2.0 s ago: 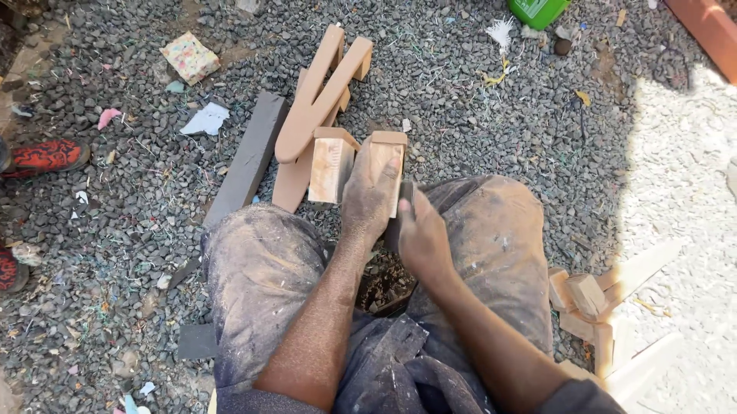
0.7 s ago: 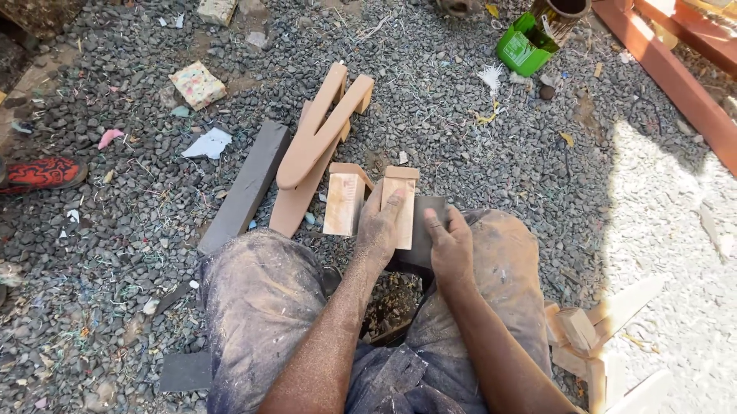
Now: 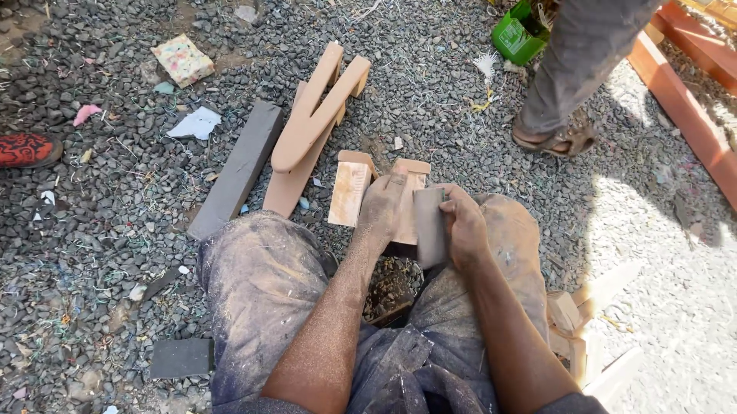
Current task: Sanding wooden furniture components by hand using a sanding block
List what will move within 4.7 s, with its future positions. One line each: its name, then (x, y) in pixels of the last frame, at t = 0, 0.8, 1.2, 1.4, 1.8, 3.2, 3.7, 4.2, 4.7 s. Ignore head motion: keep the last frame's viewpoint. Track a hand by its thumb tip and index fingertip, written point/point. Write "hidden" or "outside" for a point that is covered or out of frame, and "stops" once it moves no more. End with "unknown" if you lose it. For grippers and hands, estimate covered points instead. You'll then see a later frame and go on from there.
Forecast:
forked wooden furniture piece with two blocks: (364, 193) (371, 190) (372, 189) (373, 187) (372, 188) (393, 172) (414, 170) (421, 161) (414, 169)
dark gray sanding pad: (428, 227) (431, 229) (430, 230) (435, 234) (431, 232) (443, 221) (485, 201) (495, 157) (450, 187)
left hand: (407, 170)/(409, 187) (421, 176)/(412, 198) (424, 176)/(413, 198) (423, 172)/(413, 197) (427, 177)/(413, 202) (422, 198)/(417, 182) (450, 206)/(422, 194) (448, 209)/(427, 190) (460, 210)/(433, 198)
right hand: (442, 209)/(426, 195) (432, 179)/(428, 197) (430, 182)/(426, 205) (431, 186)/(429, 208) (432, 189)/(426, 209) (462, 185)/(445, 201) (500, 162)/(480, 181) (499, 157)/(488, 152) (465, 197)/(431, 199)

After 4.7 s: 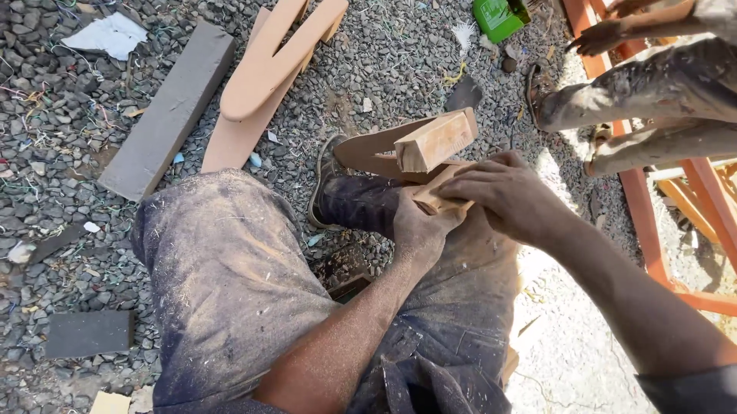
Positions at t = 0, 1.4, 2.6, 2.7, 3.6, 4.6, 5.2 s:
dark gray sanding pad: (463, 184) (464, 188) hidden hidden hidden (463, 178) (445, 183)
left hand: (469, 210)/(435, 191) (467, 213)/(435, 196) (466, 215)/(436, 205) (467, 215)/(438, 204) (464, 222)/(443, 203) (465, 223)/(444, 203) (456, 223)/(435, 206)
right hand: (477, 197)/(440, 195) (468, 196)/(453, 175) (476, 182)/(442, 190) (486, 172)/(455, 177) (480, 167)/(451, 163) (498, 169)/(458, 173) (487, 177)/(440, 180)

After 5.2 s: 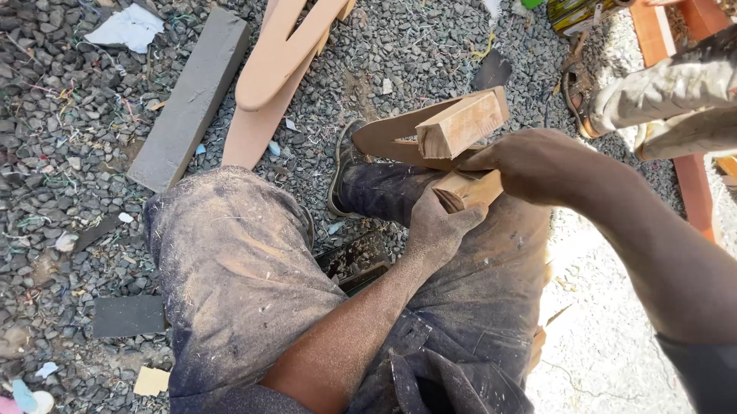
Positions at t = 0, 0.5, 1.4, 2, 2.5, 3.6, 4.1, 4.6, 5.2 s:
forked wooden furniture piece with two blocks: (441, 147) (443, 149) (443, 143) (436, 147) (438, 145) (453, 136) (457, 138) (453, 139) (449, 141)
dark gray sanding pad: (472, 171) hidden hidden hidden hidden (553, 125) (507, 147) (470, 181) (519, 172)
left hand: (481, 215)/(459, 194) (489, 213)/(467, 194) (489, 201)/(465, 186) (486, 214)/(473, 190) (477, 214)/(460, 202) (492, 201)/(448, 163) (489, 198)/(476, 163) (496, 209)/(470, 170) (480, 194)/(451, 163)
right hand: (520, 168)/(467, 168) (485, 174)/(439, 175) (502, 172)/(448, 173) (475, 177)/(435, 182) (472, 200)/(440, 206) (593, 132)/(545, 99) (546, 163)/(513, 149) (514, 206)/(462, 186) (529, 177)/(501, 160)

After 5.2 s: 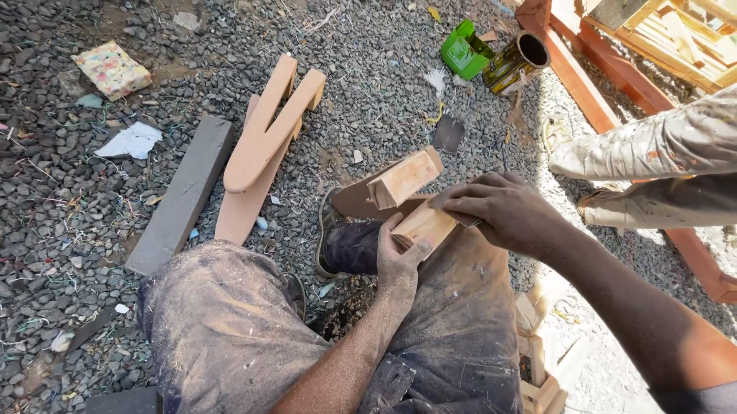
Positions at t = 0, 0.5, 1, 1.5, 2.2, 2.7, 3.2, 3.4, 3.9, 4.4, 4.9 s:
forked wooden furniture piece with two blocks: (401, 198) (404, 199) (408, 199) (398, 197) (394, 194) (394, 193) (392, 196) (395, 194) (390, 196) (381, 205) (387, 202)
dark gray sanding pad: (461, 214) (442, 218) (433, 217) (432, 210) (425, 211) (419, 214) (420, 231) (422, 220) (407, 233) (379, 236) (391, 238)
left hand: (436, 239)/(408, 215) (433, 243)/(405, 222) (439, 245)/(419, 233) (430, 246)/(412, 239) (424, 244)/(409, 237) (430, 241)/(409, 229) (435, 242)/(421, 227) (440, 238)/(418, 231) (439, 239)/(418, 232) (443, 245)/(407, 227) (437, 246)/(411, 227)
right hand: (470, 217)/(444, 207) (477, 225)/(422, 218) (459, 214)/(417, 212) (469, 204)/(421, 212) (469, 205)/(413, 213) (449, 218)/(404, 208) (450, 225)/(403, 224) (454, 217)/(406, 221) (402, 246)/(406, 231) (385, 238)/(390, 245) (401, 240)/(403, 250)

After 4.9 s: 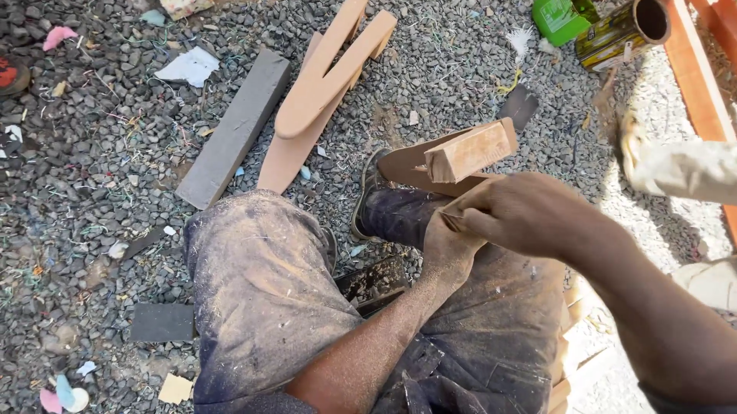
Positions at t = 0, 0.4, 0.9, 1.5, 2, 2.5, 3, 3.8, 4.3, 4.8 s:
forked wooden furniture piece with two blocks: (454, 170) (459, 166) (457, 165) (463, 163) (462, 166) (457, 165) (469, 161) (475, 182) (464, 199) (461, 202)
dark gray sanding pad: (454, 212) (450, 204) hidden hidden hidden hidden (567, 160) (557, 213) stops
left hand: (498, 230)/(473, 203) (496, 226)/(484, 202) (500, 224)/(477, 207) (495, 222)/(473, 211) (502, 219)/(476, 209) (494, 221)/(472, 206) (492, 218)/(457, 182) (495, 223)/(502, 190) (504, 231)/(514, 198) (504, 242)/(474, 206)
right hand: (467, 216)/(462, 226) (462, 212)/(457, 211) (463, 193)/(467, 195) (495, 172)/(493, 178) (472, 184)/(472, 187) (488, 193)/(480, 200) (584, 131)/(585, 138) (579, 200)/(613, 202) (582, 204)/(610, 206) (575, 206)/(583, 209)

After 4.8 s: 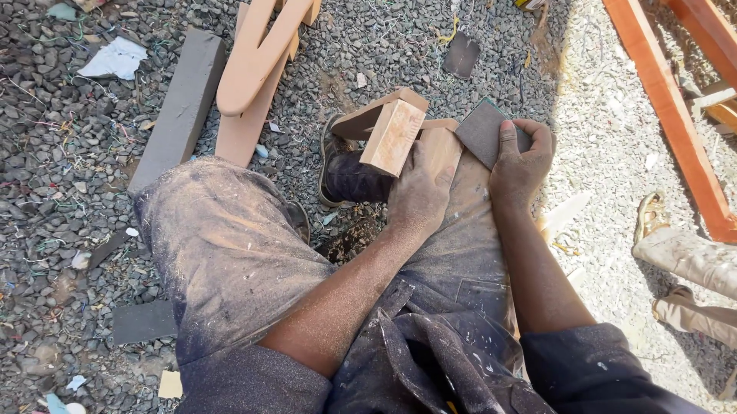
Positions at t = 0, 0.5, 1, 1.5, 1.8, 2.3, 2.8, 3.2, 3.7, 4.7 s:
forked wooden furniture piece with two blocks: (402, 143) (403, 141) (404, 141) (401, 141) (398, 141) (395, 142) (382, 128) (381, 132) (382, 134) (389, 139)
dark gray sanding pad: (487, 133) (488, 133) (488, 134) (486, 133) (482, 134) (476, 132) (440, 176) (460, 126) (433, 158) (425, 165)
left hand: (447, 172)/(416, 145) (446, 178)/(425, 143) (447, 177)/(427, 135) (440, 168)/(446, 135) (442, 162)/(416, 135) (421, 144)/(423, 159) (415, 120)/(420, 134) (417, 126)/(414, 126) (410, 124)/(420, 140) (392, 135)/(401, 141)
right hand: (505, 123)/(513, 124) (506, 123)/(513, 126) (508, 124)/(515, 127) (508, 123)/(514, 126) (504, 124)/(515, 122) (459, 134)/(496, 118) (417, 191)/(455, 155) (431, 115)/(482, 123) (406, 156)/(451, 150) (401, 181)/(444, 168)

